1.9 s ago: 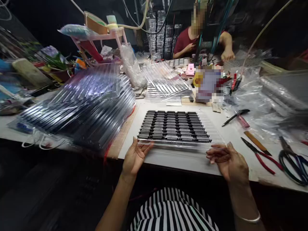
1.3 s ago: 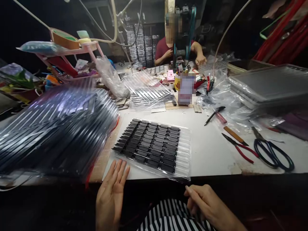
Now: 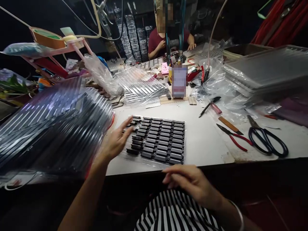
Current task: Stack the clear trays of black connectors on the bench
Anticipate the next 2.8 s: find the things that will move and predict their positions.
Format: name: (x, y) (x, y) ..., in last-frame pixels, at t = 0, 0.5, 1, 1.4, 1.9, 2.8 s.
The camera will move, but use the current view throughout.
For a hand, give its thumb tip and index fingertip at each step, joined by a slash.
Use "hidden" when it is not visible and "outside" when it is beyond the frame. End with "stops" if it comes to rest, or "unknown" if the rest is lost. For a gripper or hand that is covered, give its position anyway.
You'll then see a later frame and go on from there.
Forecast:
clear tray of black connectors: (155, 140) (154, 139) (154, 139) (154, 139) (153, 140) (154, 133)
left hand: (133, 127)/(133, 116) (113, 146)/(110, 139) (130, 135)/(123, 124) (136, 123)/(130, 114) (116, 125)/(116, 122) (102, 127)/(107, 121)
right hand: (174, 175)/(164, 173) (185, 140)/(183, 132) (187, 141)/(184, 132) (189, 140)/(185, 131) (189, 130)/(183, 125) (195, 122)/(191, 119)

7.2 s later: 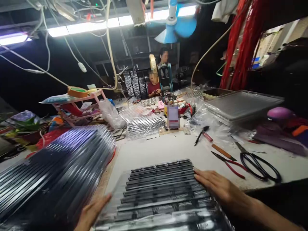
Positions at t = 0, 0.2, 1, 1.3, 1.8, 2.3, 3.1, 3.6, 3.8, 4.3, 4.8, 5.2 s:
clear tray of black connectors: (164, 196) (153, 170) (154, 177) (157, 172) (157, 173) (155, 171) stops
empty clear ribbed tray: (163, 194) (153, 170) (154, 175) (157, 171) (158, 171) (180, 135) (205, 125) (221, 154) (216, 140) (157, 165) (158, 170) (154, 171)
left hand: (104, 211)/(114, 192) (103, 166)/(106, 172) unknown
right hand: (206, 184)/(194, 175) (190, 147)/(188, 154) (188, 161)/(186, 157) (187, 161)/(185, 155) (183, 157)/(181, 151) (205, 148)/(203, 139) (239, 182)/(227, 172) unknown

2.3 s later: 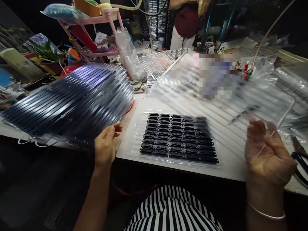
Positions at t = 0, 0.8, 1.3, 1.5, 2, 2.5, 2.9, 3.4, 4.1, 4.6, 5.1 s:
clear tray of black connectors: (176, 137) (176, 137) (176, 137) (176, 137) (176, 137) (176, 137) (176, 137) (176, 137) (183, 170) (177, 128) (171, 139)
empty clear ribbed tray: (221, 106) (290, 102) (293, 151) (279, 128) (180, 131) (179, 136) (171, 134) (168, 133) (177, 165) (174, 124) (170, 138)
left hand: (115, 127)/(121, 124) (267, 169)/(258, 158) (279, 206)/(267, 185) (219, 153)/(218, 146) (133, 134)/(134, 130) (143, 128)/(141, 122) (169, 134)/(166, 119) (156, 133)/(156, 121) (127, 163)/(136, 153) (119, 119)/(122, 120) unknown
right hand: (263, 135)/(267, 122) (287, 184)/(273, 168) unknown

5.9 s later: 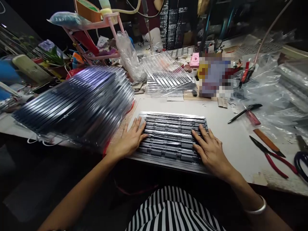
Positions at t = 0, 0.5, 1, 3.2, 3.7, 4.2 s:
left hand: (147, 134)/(146, 122) (158, 133)/(152, 118) (157, 130)/(153, 117) (20, 126)/(25, 140) (23, 136)/(40, 141) (30, 130)/(42, 127)
right hand: (196, 143)/(193, 131) (169, 154)/(174, 135) (175, 161)/(169, 149) unknown

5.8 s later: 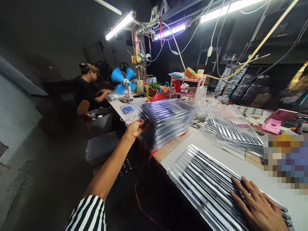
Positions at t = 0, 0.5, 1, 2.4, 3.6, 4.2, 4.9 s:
left hand: (143, 116)/(146, 117) (139, 123)/(142, 123) (141, 118)/(143, 119) unknown
right hand: (243, 206)/(231, 187) (243, 205)/(232, 186) (237, 199)/(234, 180) unknown

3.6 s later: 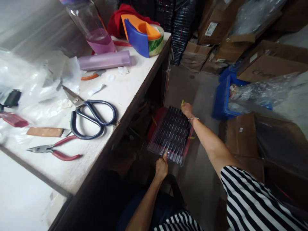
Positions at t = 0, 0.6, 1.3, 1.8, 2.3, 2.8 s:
yellow string: (191, 137) (191, 137) (190, 136) (191, 130) (194, 132) (194, 132)
left hand: (167, 154)/(169, 163) (168, 154)/(167, 157) (150, 115)/(151, 116) (148, 114)/(148, 114) (162, 127)/(159, 122) (159, 126)/(157, 122)

